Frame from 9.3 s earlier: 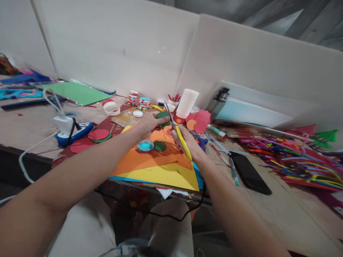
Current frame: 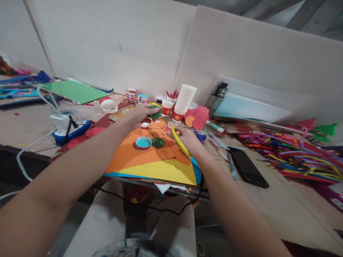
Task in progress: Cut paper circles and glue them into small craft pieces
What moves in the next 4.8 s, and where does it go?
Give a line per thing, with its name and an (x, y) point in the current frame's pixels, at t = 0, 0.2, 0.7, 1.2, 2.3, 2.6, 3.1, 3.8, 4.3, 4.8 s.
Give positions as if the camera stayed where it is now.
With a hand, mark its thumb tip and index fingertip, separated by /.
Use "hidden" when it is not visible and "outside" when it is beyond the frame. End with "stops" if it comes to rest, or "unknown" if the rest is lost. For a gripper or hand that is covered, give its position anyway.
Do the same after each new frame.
green paper circle: (155, 112) (154, 112) (163, 122) (165, 123) (142, 142) (142, 142) (141, 142) (160, 126) (164, 120) (164, 117)
paper cup ring with blue base: (143, 143) (143, 143) (143, 143) (143, 143) (143, 143) (143, 143) (142, 143) (160, 127) (164, 121) (165, 118)
left hand: (161, 109)/(159, 113) (160, 110)/(159, 112) (165, 123)/(163, 120) (170, 124)/(162, 124) (162, 112)/(158, 116) (161, 113)/(157, 117) (158, 114)/(156, 117) (162, 109)/(165, 122) (163, 108)/(170, 117) (166, 106)/(173, 112)
right hand: (166, 132)/(170, 134) (173, 139)/(175, 137) (165, 132)/(170, 115) (162, 130)/(167, 118) (144, 147)/(146, 138) (146, 147)/(146, 136) (146, 148)/(145, 147) (165, 131)/(162, 136) (169, 126)/(170, 118) (175, 119)/(174, 118)

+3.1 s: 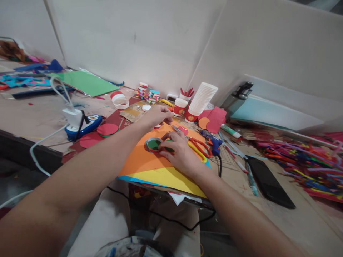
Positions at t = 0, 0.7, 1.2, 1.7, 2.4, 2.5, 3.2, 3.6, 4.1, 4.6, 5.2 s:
green paper circle: (154, 144) (176, 128) (181, 122) (182, 119) hidden hidden hidden (181, 125) (181, 130) stops
paper cup ring with blue base: (154, 145) (175, 129) (180, 123) (182, 120) (186, 130) (186, 127) (186, 130) (181, 125) (182, 128) stops
left hand: (174, 115)/(172, 118) (179, 110)/(182, 125) (181, 109)/(188, 119) (188, 108)/(192, 114) (194, 142)/(197, 122) (194, 138)/(195, 120) (196, 142)/(197, 122) (181, 105)/(187, 123) (185, 110)/(186, 129) (184, 112)/(188, 131) (186, 111)/(186, 131)
right hand: (159, 152)/(157, 150) (182, 135)/(177, 140) (187, 130)/(188, 121) (195, 123)/(192, 121) (202, 118)/(187, 124) (202, 118)/(187, 125) (204, 120)/(190, 125) (189, 129)/(188, 122) (181, 136)/(181, 126) (181, 138)/(181, 125) (184, 135)/(182, 129)

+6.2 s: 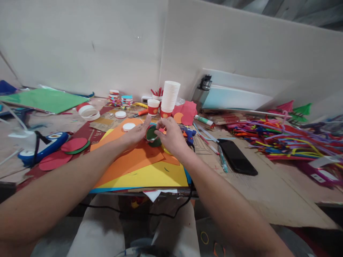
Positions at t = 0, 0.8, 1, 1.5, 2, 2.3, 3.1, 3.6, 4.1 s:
yellow-handled scissors: (163, 142) (163, 142) (163, 142) (163, 142) (163, 142) (163, 142) (169, 137) (169, 146) (169, 146)
green paper circle: (152, 133) (154, 142) (153, 143) (160, 132) (151, 126) (141, 119) (140, 121) (136, 118) (136, 116)
green paper circle: (155, 143) (155, 143) (153, 147) hidden hidden hidden hidden (138, 122) (137, 120)
paper cup ring with blue base: (152, 133) (135, 133) (135, 135) (133, 142) stops
left hand: (153, 116)/(154, 136) (147, 129)/(141, 132) (148, 130)/(140, 135) (143, 133)/(133, 136) (157, 124)/(154, 127) (143, 117)/(144, 118) (145, 122)/(143, 119) (144, 122)/(142, 118) (143, 120)/(141, 116)
right hand: (157, 131)/(157, 130) (157, 137)/(157, 141) (155, 139)/(154, 139) (161, 128)/(162, 130) (156, 120)/(157, 122) (167, 143)/(169, 140) (172, 142)/(176, 139) (157, 128)/(159, 127) (155, 129)/(155, 130)

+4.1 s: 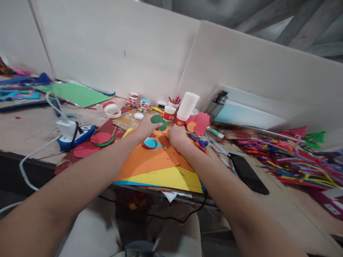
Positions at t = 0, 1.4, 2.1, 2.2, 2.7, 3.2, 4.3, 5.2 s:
green paper circle: (157, 121) (167, 127) (175, 127) (174, 127) (176, 127) (174, 126) (168, 123) (168, 124)
green paper circle: (162, 125) (180, 129) (181, 146) (181, 146) (181, 146) (181, 146) (181, 146) (183, 139)
left hand: (163, 125)/(161, 121) (171, 125)/(170, 127) (176, 121)/(174, 129) (177, 125)/(172, 129) (178, 124)/(172, 129) (176, 127)/(172, 129) (173, 122)/(169, 122) (171, 123)/(167, 123)
right hand: (170, 135)/(170, 135) (180, 124)/(185, 130) (182, 128)/(178, 128) (182, 127)/(178, 124) (178, 126)/(177, 128) (186, 120)/(180, 126) (194, 123)/(191, 129) (184, 140)/(179, 141)

